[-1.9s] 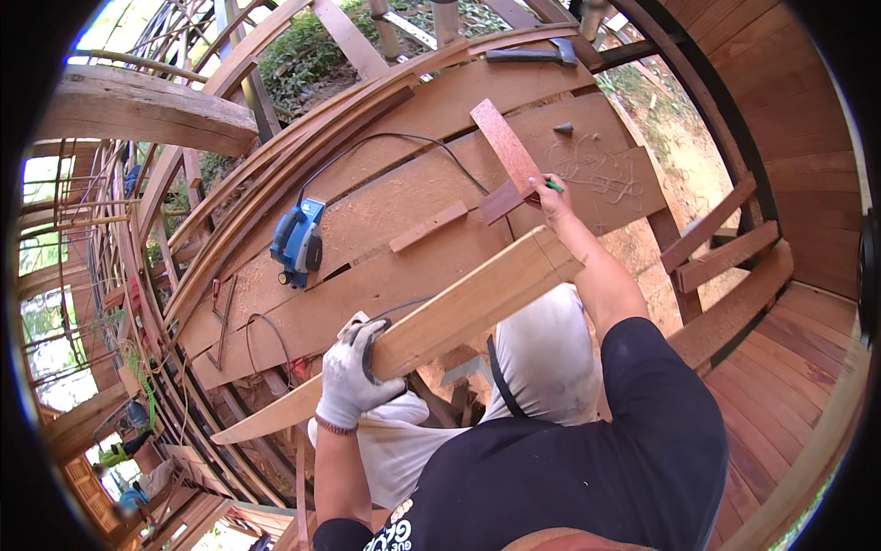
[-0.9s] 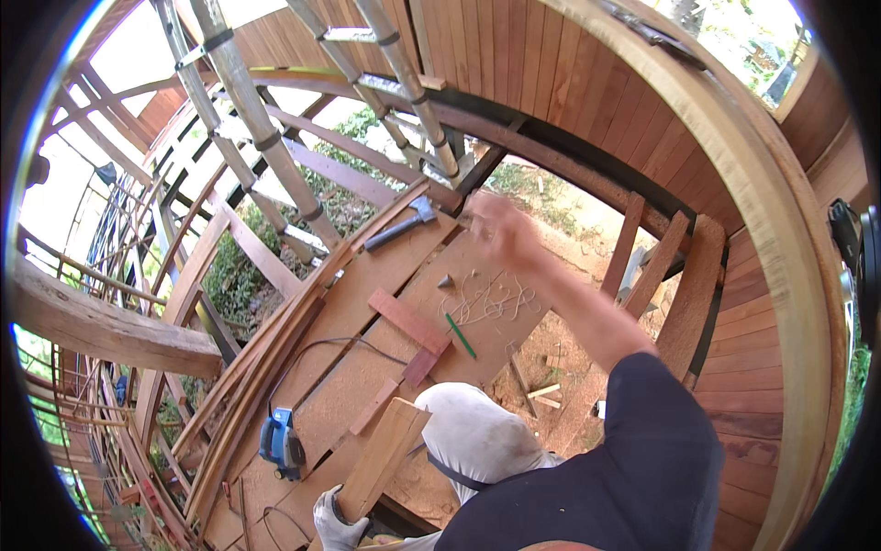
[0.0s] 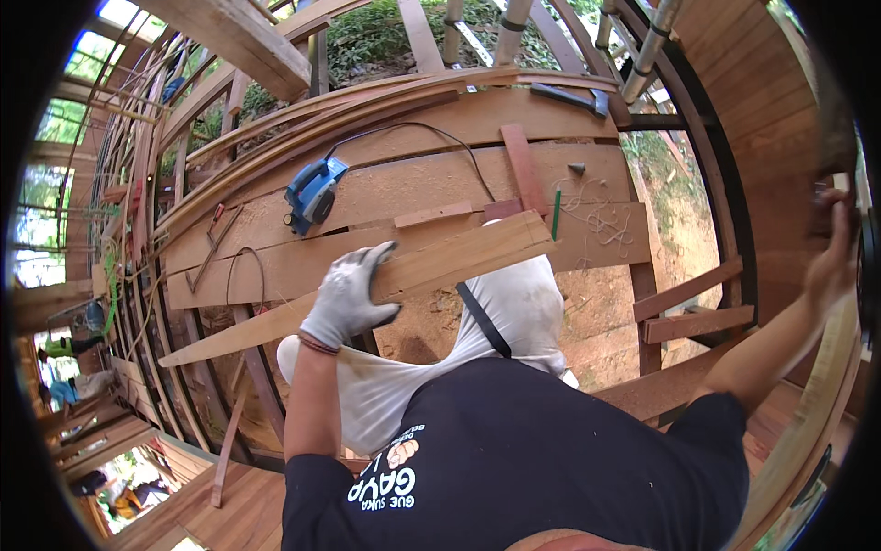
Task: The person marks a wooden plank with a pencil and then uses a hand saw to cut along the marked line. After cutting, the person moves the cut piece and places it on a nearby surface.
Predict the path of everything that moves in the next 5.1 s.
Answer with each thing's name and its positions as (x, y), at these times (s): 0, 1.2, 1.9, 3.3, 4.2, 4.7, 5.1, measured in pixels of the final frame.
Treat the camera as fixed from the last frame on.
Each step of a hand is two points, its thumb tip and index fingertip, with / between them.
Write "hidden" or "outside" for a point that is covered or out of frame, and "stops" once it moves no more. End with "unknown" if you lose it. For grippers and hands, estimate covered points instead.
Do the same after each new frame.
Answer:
long pale wooden plank: (351, 296) (216, 372) (151, 390) (195, 363) (235, 354) stops
hand saw with wooden handle: (831, 152) (662, 20) hidden (218, 464) (305, 397) (304, 411) (301, 416)
left hand: (396, 305)/(389, 243) (464, 368)/(459, 271) (234, 424)/(234, 348) (287, 371)/(289, 322) (329, 321)/(335, 318) stops
right hand: (839, 212)/(839, 194) (825, 273)/(798, 253) unknown

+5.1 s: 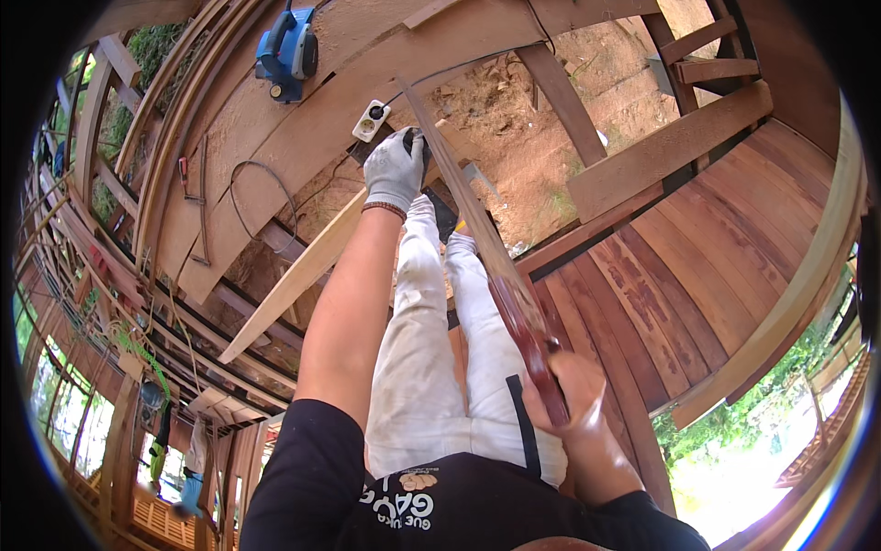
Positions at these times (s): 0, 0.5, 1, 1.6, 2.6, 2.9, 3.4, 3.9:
hand saw with wooden handle: (487, 245) (508, 267) (491, 228) (518, 233) (517, 236) (517, 248) (525, 248) (489, 197)
left hand: (421, 134)/(411, 134) (420, 135)/(410, 134) (428, 135)/(417, 134) (449, 175)/(424, 131) (453, 174)/(426, 132) (451, 179)/(423, 139) (455, 174)/(429, 135) (459, 172)/(431, 132)
right hand: (534, 375)/(549, 381) (551, 391)/(560, 396) (537, 326)/(542, 328) (563, 342)/(567, 339) (555, 346)/(565, 345) (558, 365)/(567, 360) (561, 361)/(563, 363) (516, 262)/(520, 260)

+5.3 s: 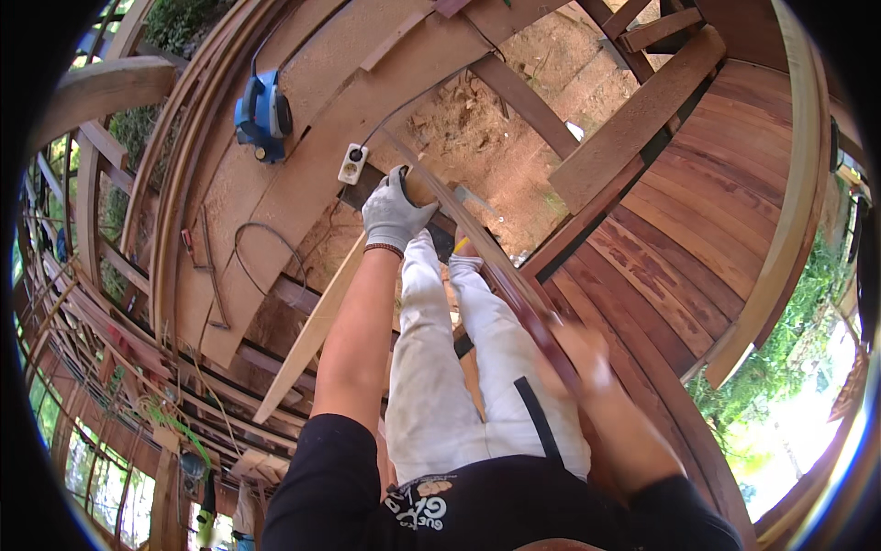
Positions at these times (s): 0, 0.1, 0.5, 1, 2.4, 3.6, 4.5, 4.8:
hand saw with wooden handle: (489, 259) (503, 269) (511, 276) (448, 203) (476, 238) (445, 197) (517, 274) (452, 206)
right hand: (541, 341)/(536, 319) (560, 371)/(554, 349) (565, 378)/(564, 360) (499, 278)/(500, 262) (528, 321)/(517, 290) (497, 281)/(493, 251) (561, 347)/(548, 329) (498, 280)/(499, 272)

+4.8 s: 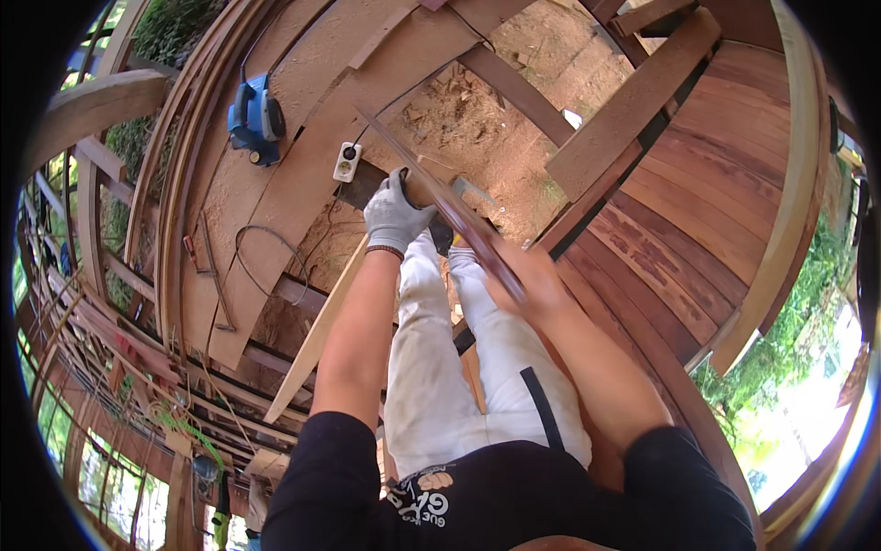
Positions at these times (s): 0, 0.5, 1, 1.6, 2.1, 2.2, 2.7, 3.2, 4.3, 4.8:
long pale wooden plank: (328, 317) (330, 320) (334, 315) (377, 311) (376, 316) (375, 316) (346, 316) (334, 312) stops
hand saw with wooden handle: (440, 200) (503, 268) (499, 265) (438, 186) (461, 189) (458, 187) (449, 199) (504, 255) (462, 206) (464, 203)
left hand: (436, 204)/(400, 170) (431, 204)/(395, 172) (432, 202)/(398, 169) (416, 194)/(390, 169) (393, 202)/(374, 176) (392, 197)/(373, 173) (441, 203)/(408, 172) (446, 210)/(420, 179) stops
right hand: (491, 272)/(491, 263) (560, 358)/(558, 342) (540, 337)/(544, 320) (469, 254)/(474, 244) (455, 258)/(455, 247) (456, 256)/(455, 245) (488, 268)/(490, 258) (553, 329)/(545, 312) (502, 257)/(508, 254) (506, 264)/(512, 260)

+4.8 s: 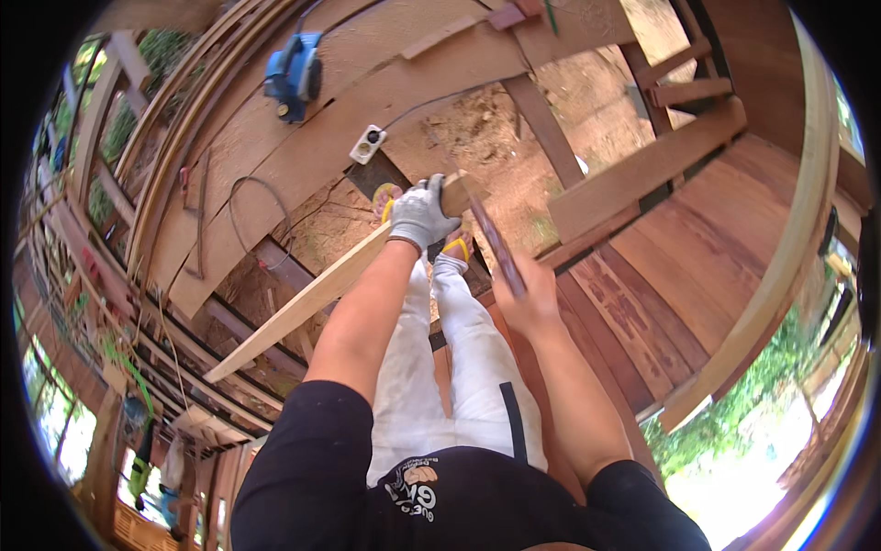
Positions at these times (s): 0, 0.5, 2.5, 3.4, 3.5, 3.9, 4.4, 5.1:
long pale wooden plank: (330, 285) (328, 294) (280, 354) (304, 336) (307, 321) (326, 275) stops
hand saw with wooden handle: (478, 214) (558, 294) outside (276, 333) (301, 321) (326, 282) stops
left hand: (459, 220)/(440, 179) (454, 228)/(432, 183) (474, 279)/(480, 275) (443, 225)/(462, 196) (430, 247)/(448, 221) (399, 251)/(412, 224) (397, 251)/(410, 224) (399, 242)/(410, 220)
right hand: (502, 279)/(509, 276) (564, 348)/(571, 353) unknown

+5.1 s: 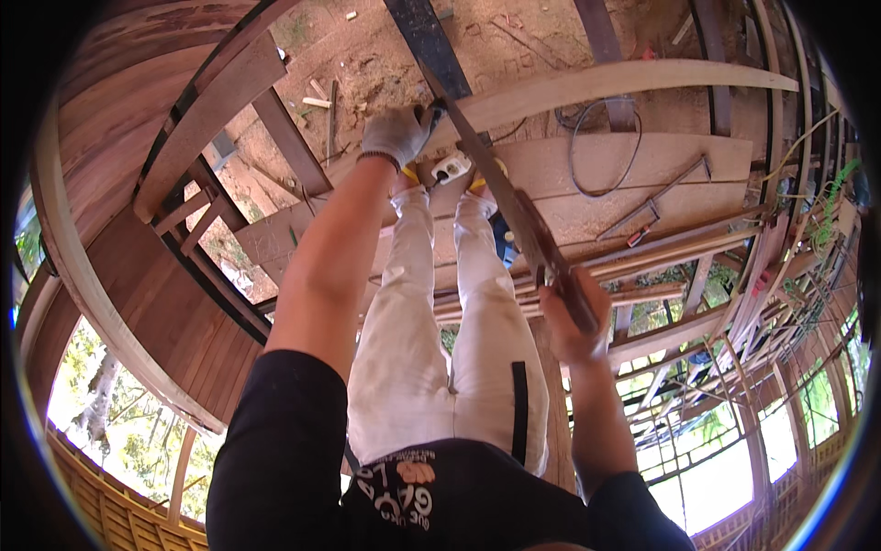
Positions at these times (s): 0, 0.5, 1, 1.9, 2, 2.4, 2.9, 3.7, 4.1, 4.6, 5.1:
hand saw with wooden handle: (502, 190) (497, 186) (491, 182) (473, 146) (496, 200) (478, 163) (498, 205) (453, 119) (448, 96) (461, 129) (491, 183)
right hand: (546, 295)/(552, 299) (537, 282)/(545, 287) (524, 278)/(531, 277) (508, 232)/(513, 235) (537, 308)/(537, 304) (510, 246)/(512, 250) (538, 305)/(535, 302) (488, 191)/(490, 192) (477, 164)/(484, 169) (494, 204)/(501, 211) (525, 269)/(525, 250)

